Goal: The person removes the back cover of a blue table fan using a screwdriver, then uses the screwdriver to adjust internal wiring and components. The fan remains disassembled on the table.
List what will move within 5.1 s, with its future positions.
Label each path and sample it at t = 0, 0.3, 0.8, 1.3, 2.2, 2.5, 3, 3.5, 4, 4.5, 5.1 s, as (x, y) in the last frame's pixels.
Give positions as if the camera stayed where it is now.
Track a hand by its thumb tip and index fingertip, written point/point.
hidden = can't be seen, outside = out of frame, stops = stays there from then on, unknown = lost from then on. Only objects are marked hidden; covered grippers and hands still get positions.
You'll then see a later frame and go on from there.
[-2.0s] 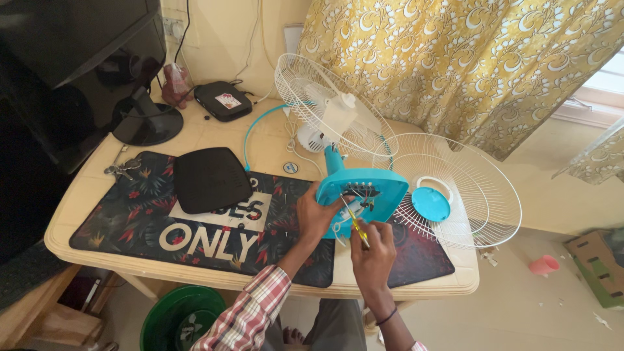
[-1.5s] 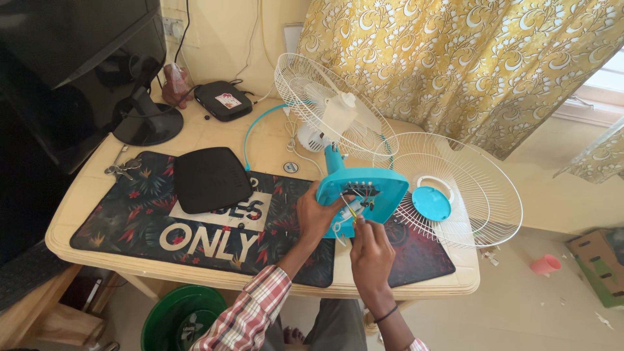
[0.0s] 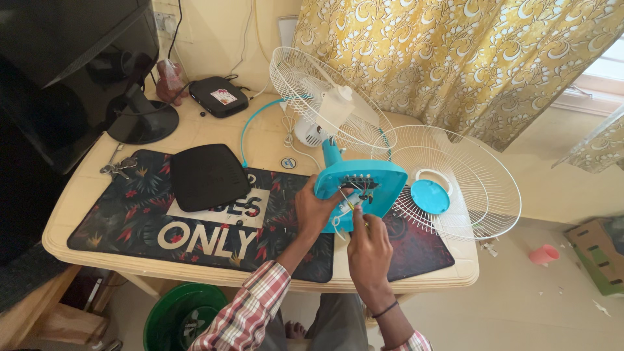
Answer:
yellow-handled screwdriver: (352, 209) (356, 214) (355, 211) (356, 210) (355, 212) (354, 208) (352, 209) (353, 209) (362, 216) (357, 216) (355, 212)

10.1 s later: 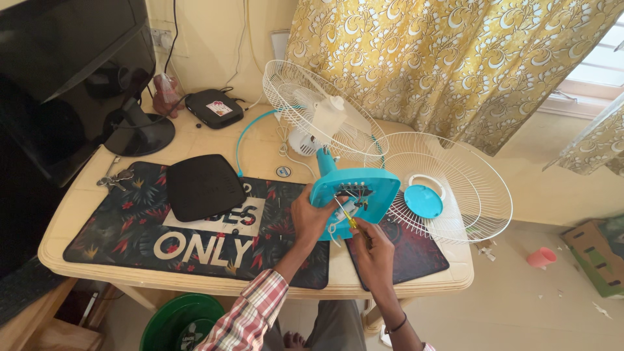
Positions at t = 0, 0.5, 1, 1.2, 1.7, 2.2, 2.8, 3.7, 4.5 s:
yellow-handled screwdriver: (352, 221) (351, 220) (348, 221) (347, 221) (345, 227) (339, 217) (347, 230) (364, 225) (394, 235)
right hand: (355, 232)/(355, 220) (354, 232)/(356, 216) (348, 233)/(345, 214) (349, 229)/(348, 214) (346, 238)/(343, 228) (343, 234)/(342, 214) (345, 232)/(347, 224) (360, 234)/(360, 223) (395, 245)/(400, 240)

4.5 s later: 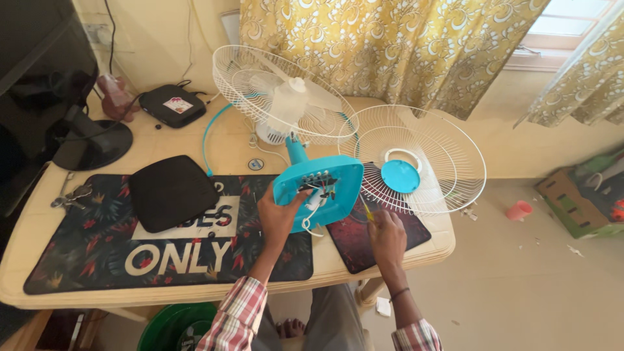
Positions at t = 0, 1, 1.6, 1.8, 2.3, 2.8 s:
yellow-handled screwdriver: (369, 214) (358, 221) stops
left hand: (308, 190)/(295, 180) (305, 189)/(290, 186) (295, 189)/(285, 191) stops
right hand: (371, 222)/(375, 217) (304, 191)/(307, 200) (291, 194)/(296, 197) stops

